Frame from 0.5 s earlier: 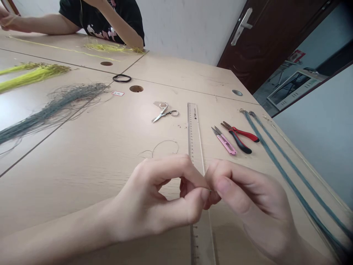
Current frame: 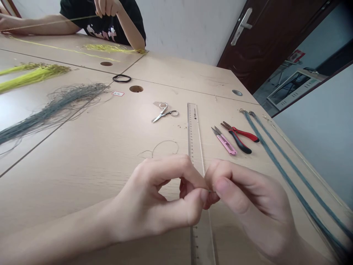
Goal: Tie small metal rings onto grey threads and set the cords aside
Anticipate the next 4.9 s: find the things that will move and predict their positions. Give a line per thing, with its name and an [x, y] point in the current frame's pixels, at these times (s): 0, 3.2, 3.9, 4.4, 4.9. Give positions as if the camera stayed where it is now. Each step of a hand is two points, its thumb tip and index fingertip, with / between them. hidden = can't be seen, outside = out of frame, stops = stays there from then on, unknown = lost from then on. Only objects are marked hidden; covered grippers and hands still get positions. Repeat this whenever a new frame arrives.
right hand: [214, 177]/[218, 206] [225, 129]/[226, 126] [208, 128]/[207, 123] [199, 136]/[194, 137] [200, 135]/[195, 137]

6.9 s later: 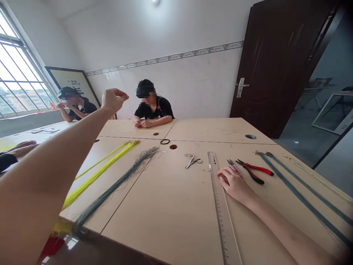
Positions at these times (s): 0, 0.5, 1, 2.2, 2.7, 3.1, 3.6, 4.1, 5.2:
single grey thread: hidden hidden hidden [153, 200] [154, 200] [158, 198] [164, 193] [165, 194] [163, 197]
left hand: [129, 96]/[126, 97] [95, 27]/[88, 35] [193, 88]/[195, 88] [214, 183]/[211, 187] [213, 185]/[214, 184] [214, 184]/[214, 186] [213, 181]/[211, 187] [215, 183]/[213, 189] [217, 186]/[216, 192]

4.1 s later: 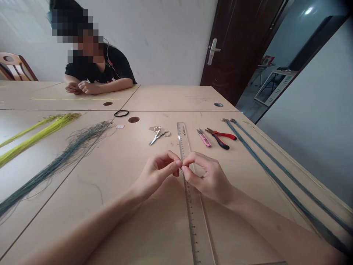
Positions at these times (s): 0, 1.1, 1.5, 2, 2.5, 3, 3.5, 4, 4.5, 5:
small metal ring: hidden [184, 161] [185, 162] [183, 163] hidden hidden hidden [186, 166] [188, 171] [186, 170]
left hand: [182, 160]/[180, 168] [186, 163]/[184, 170] [184, 166]/[184, 173] [186, 165]/[185, 173] [183, 167]/[184, 173] [180, 168]/[182, 172] [182, 169]/[181, 177] [185, 169]/[184, 177] [188, 176]/[187, 184] [184, 174]/[183, 182]
right hand: [184, 168]/[183, 174] [188, 161]/[188, 167] [190, 163]/[190, 168] [188, 163]/[188, 168] [187, 163]/[187, 169] [187, 165]/[188, 168] [188, 166]/[189, 172] [190, 166]/[191, 172] [190, 166]/[190, 174] [194, 161]/[192, 165]

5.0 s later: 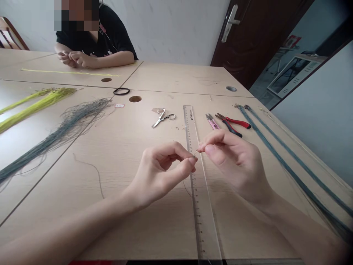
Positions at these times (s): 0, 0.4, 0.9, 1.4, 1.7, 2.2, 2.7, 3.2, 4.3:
red and black pliers: [232, 122] [232, 122] [232, 122] [232, 122] [232, 122] [232, 122] [232, 122] [227, 121] [215, 136]
single grey thread: [100, 185] [101, 185] [100, 185] [101, 185] [102, 185] [101, 186] [96, 187] [86, 183] [83, 182]
left hand: [194, 161]/[192, 170] [189, 162]/[190, 171] [192, 163]/[194, 170] [192, 163]/[195, 171] [194, 162]/[196, 171] [194, 163]/[194, 172] [191, 164]/[193, 172] [189, 141]/[188, 153] [178, 135]/[177, 144]
right hand: [207, 147]/[204, 151] [200, 159]/[198, 161] [202, 159]/[200, 162] [202, 160]/[201, 163] [201, 158]/[201, 162] [204, 161]/[201, 162] [200, 162]/[200, 166] [225, 126]/[237, 118] [209, 143]/[209, 133]

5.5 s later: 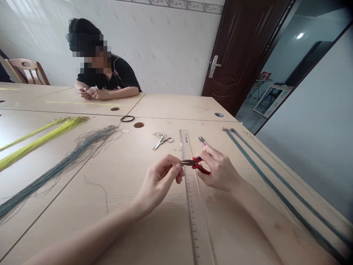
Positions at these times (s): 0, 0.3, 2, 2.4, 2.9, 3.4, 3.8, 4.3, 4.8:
red and black pliers: [196, 164] [197, 164] [189, 168] [194, 163] [194, 164] [223, 143] [219, 145] [223, 148] [223, 148]
single grey thread: [106, 199] [106, 197] [114, 193] [115, 190] [116, 186] [121, 187] [119, 188] [117, 188] [120, 187]
left hand: [181, 164]/[181, 173] [181, 165]/[181, 173] [163, 157]/[164, 167] [166, 151]/[161, 162] [176, 154]/[175, 162] [180, 161]/[178, 170] [181, 162]/[179, 171] [181, 165]/[179, 172] [183, 170]/[181, 179]
right hand: [200, 165]/[196, 162] [199, 165]/[196, 162] [190, 178]/[195, 177] [192, 172]/[198, 173] [192, 171]/[196, 171] [220, 146]/[225, 143] [217, 147]/[224, 145] [191, 160]/[188, 160] [187, 170]/[185, 172]

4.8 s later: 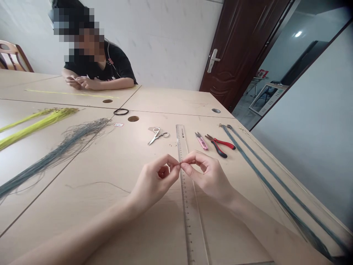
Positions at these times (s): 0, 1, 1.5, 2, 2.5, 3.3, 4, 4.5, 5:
left hand: [178, 166]/[177, 175] [180, 168]/[178, 176] [182, 167]/[179, 178] [182, 165]/[178, 175] [182, 165]/[179, 174] [183, 167]/[178, 178] [183, 169]/[179, 178] [183, 168]/[178, 177] [185, 167]/[184, 176]
right hand: [183, 166]/[181, 168] [186, 166]/[183, 170] [188, 167]/[186, 172] stops

